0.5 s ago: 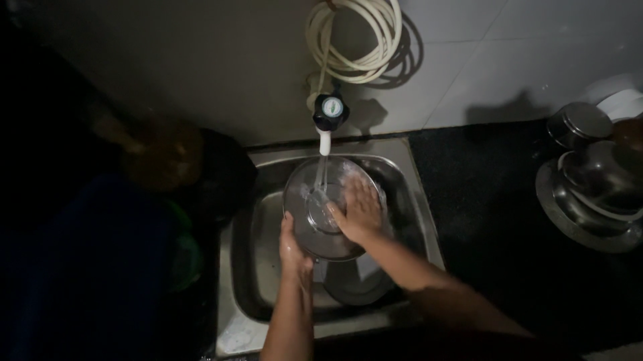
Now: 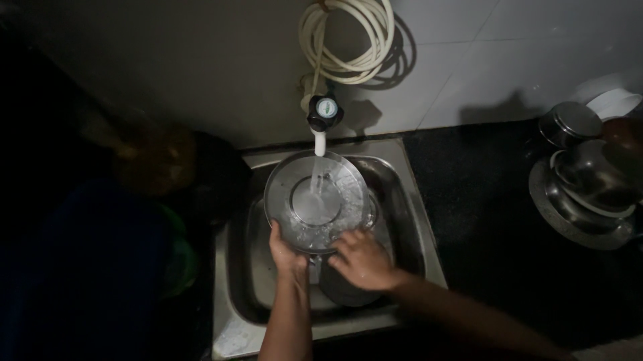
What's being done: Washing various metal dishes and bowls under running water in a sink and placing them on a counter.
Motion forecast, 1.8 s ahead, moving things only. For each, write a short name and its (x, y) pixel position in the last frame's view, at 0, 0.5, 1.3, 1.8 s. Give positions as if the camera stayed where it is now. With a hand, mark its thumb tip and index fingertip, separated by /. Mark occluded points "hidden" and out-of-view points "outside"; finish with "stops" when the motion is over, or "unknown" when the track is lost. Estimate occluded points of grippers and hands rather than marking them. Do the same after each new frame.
round steel plate: (316, 202) (333, 188) (330, 186) (351, 197)
left hand: (272, 219)/(290, 206) (281, 200)/(302, 191) (280, 184)/(300, 180) (303, 172)/(314, 178)
right hand: (331, 262)/(336, 245) (302, 181)/(329, 146) (358, 234)/(344, 224) (376, 247)/(362, 219)

